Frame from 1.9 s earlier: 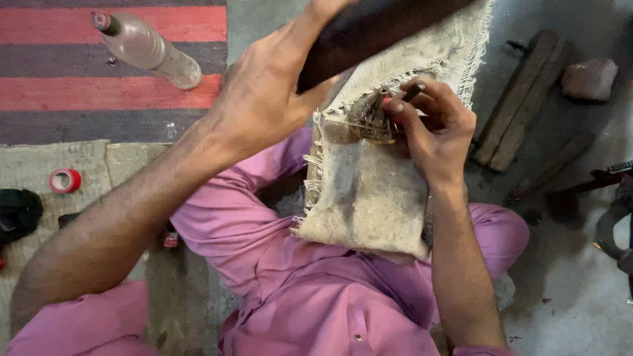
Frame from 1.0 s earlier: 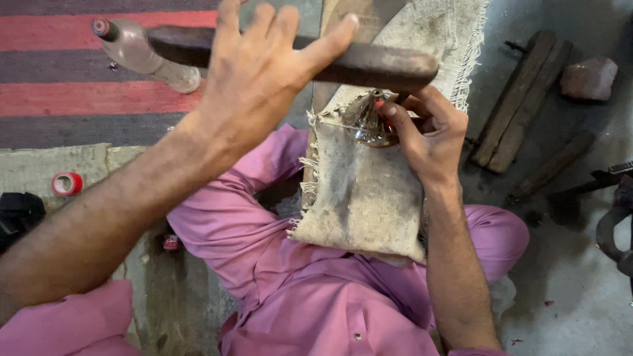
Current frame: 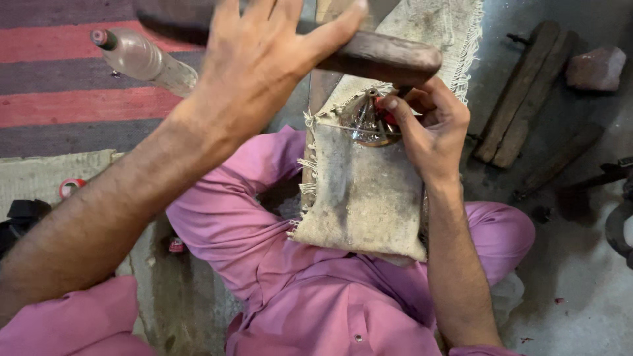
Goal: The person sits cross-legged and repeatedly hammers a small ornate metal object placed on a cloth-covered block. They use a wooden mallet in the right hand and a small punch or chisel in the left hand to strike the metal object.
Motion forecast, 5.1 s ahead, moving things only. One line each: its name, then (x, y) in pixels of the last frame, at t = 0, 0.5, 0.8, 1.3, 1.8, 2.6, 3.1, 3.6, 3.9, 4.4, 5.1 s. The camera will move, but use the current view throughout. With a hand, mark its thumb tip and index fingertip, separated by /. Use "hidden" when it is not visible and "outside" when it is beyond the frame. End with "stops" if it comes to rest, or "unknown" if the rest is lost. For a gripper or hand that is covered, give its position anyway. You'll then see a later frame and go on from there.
dark wooden mallet stick: (287, 42) (313, 52) (312, 37) (326, 51) (316, 45) (303, 38) (348, 27) (301, 80) (281, 101) (258, 196) (258, 196)
small dark metal chisel: (399, 97) (400, 89) (401, 94) (398, 97) (399, 99) (404, 93) (407, 89) (402, 92) (453, 78) (456, 79) (403, 104)
left hand: (302, 43)/(354, 4) (289, 76)/(325, 6) (317, 66)/outside (303, 56)/(352, 7) (307, 57)/(351, 2) (305, 43)/outside (320, 63)/outside unknown
right hand: (390, 99)/(398, 80) (394, 95)/(395, 79) (393, 99)/(398, 81) (391, 101)/(395, 83) (391, 101)/(396, 81) (395, 98)/(397, 81) (398, 95)/(403, 79) (398, 95)/(399, 82) (458, 69)/(458, 58) (463, 68)/(466, 56) (396, 105)/(401, 87)

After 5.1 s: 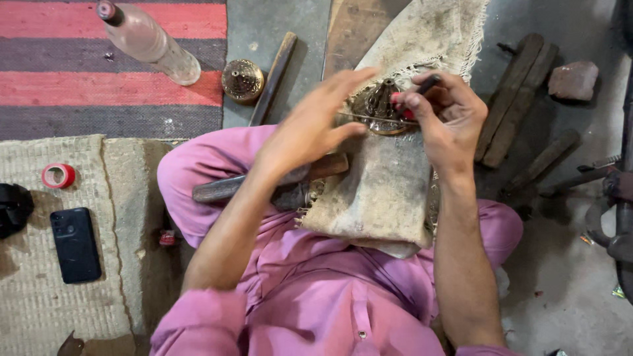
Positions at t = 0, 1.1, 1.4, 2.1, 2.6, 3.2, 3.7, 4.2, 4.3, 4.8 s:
dark wooden mallet stick: (271, 178) (321, 60) (294, 62) (333, 48) (306, 47) (358, 25) (331, 53) (338, 42) (321, 41) (334, 37)
small dark metal chisel: (417, 93) (401, 94) (400, 96) (405, 94) stops
left hand: (366, 135)/(374, 69) (295, 60)/(342, 13) (300, 61)/(342, 14) (307, 55)/(346, 9) (305, 45)/(344, 4) (312, 39)/outside (303, 74)/(328, 20) (317, 50)/(362, 8) (319, 48)/(369, 1) (318, 41)/(359, 8)
right hand: (411, 93)/(416, 77) (392, 96)/(401, 77) (394, 95)/(400, 81) (396, 96)/(405, 74) (401, 95)/(408, 76) (403, 94)/(409, 79) (401, 94)/(408, 76) (400, 95)/(408, 82) (399, 96)/(408, 79) (398, 95)/(407, 75)

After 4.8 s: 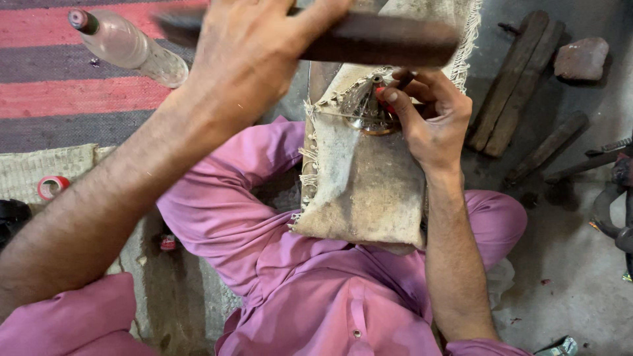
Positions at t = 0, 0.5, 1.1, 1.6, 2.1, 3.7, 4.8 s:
dark wooden mallet stick: (307, 36) (321, 30) (326, 23) (335, 22) (314, 30) hidden (306, 12)
small dark metal chisel: (400, 88) (400, 85) (405, 84) stops
left hand: (295, 39)/outside (297, 25)/outside (300, 52)/outside (312, 42)/outside (283, 50)/outside unknown
right hand: (388, 92)/(398, 69) (389, 93)/(398, 70) (392, 91)/(399, 69) (393, 86)/(404, 67) stops

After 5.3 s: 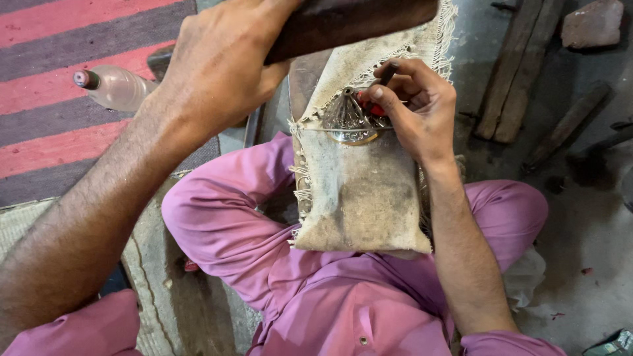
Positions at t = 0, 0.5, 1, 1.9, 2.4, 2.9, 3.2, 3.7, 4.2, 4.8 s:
dark wooden mallet stick: (297, 35) (278, 16) (236, 114) (255, 165) (266, 158) (270, 151) (256, 135) (243, 125) (243, 102) (251, 97)
small dark metal chisel: (383, 82) (380, 82) (421, 68) (363, 81) (347, 82) (334, 77) stops
left hand: (278, 60)/outside (270, 24)/outside (262, 137)/(233, 91) (272, 169)/(259, 155) (290, 168)/(271, 153) (287, 166)/(258, 140) (270, 146)/(239, 106) (249, 130)/(237, 80) (263, 121)/(224, 74) (258, 110)/(241, 59)
right hand: (375, 87)/(378, 72) (372, 88)/(373, 76) (424, 56)/(426, 42) (363, 93)/(360, 73) (349, 91)/(340, 73) (331, 88)/(326, 68) (334, 87)/(326, 68) (337, 81)/(327, 66) (336, 82)/(329, 61) (334, 81)/(327, 59)

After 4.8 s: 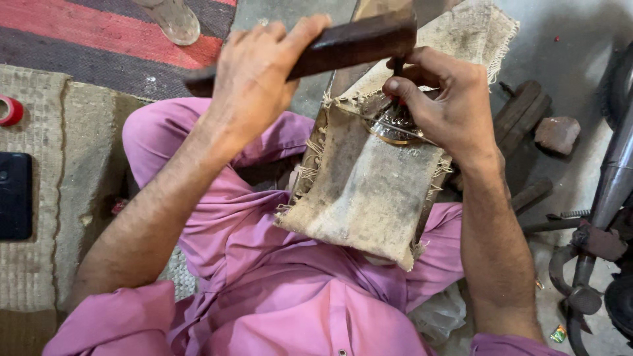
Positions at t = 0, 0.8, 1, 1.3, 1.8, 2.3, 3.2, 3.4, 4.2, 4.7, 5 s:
dark wooden mallet stick: (305, 56) (302, 54) (302, 52) (307, 60) (301, 71) (297, 54) (315, 54) (308, 64) (299, 51) (311, 61) (311, 52)
left hand: (301, 74)/(320, 12) (301, 69)/(317, 10) (301, 69)/(318, 7) (310, 90)/(307, 27) (295, 81)/(310, 33) (312, 83)/(297, 17) (312, 74)/(330, 12) (309, 81)/(331, 15) (314, 88)/(303, 32) (314, 91)/(306, 35) (310, 85)/(327, 20)
right hand: (391, 81)/(395, 57) (397, 80)/(393, 61) (397, 83)/(394, 61) (399, 84)/(395, 66) (395, 95)/(391, 77) (396, 87)/(395, 69) (396, 85)/(391, 67) (394, 87)/(390, 73) (400, 86)/(395, 70) (402, 93)/(394, 73) (400, 95)/(392, 78)

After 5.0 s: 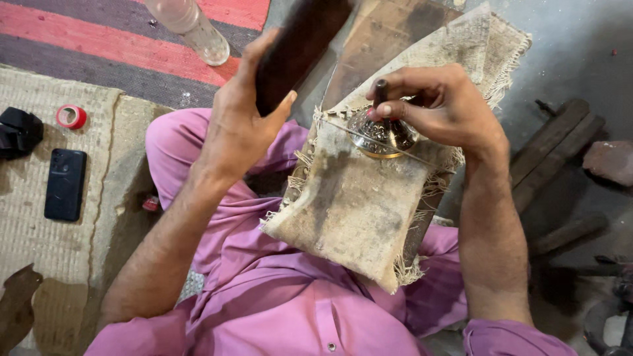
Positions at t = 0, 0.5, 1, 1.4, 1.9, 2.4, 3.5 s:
dark wooden mallet stick: (284, 69) (284, 67) (291, 65) (291, 62) (287, 77) (292, 82) (300, 61)
left hand: (290, 100)/(291, 40) (297, 99)/(274, 33) (289, 96)/(294, 38) (291, 94)/(295, 35) (280, 87)/(300, 34) (283, 104)/(287, 47) (297, 90)/(297, 24)
right hand: (383, 112)/(374, 94) (383, 106)/(379, 89) (383, 104)/(379, 89) (383, 103)/(379, 90) (382, 104)/(379, 92) (389, 105)/(382, 88) (391, 107)/(389, 91)

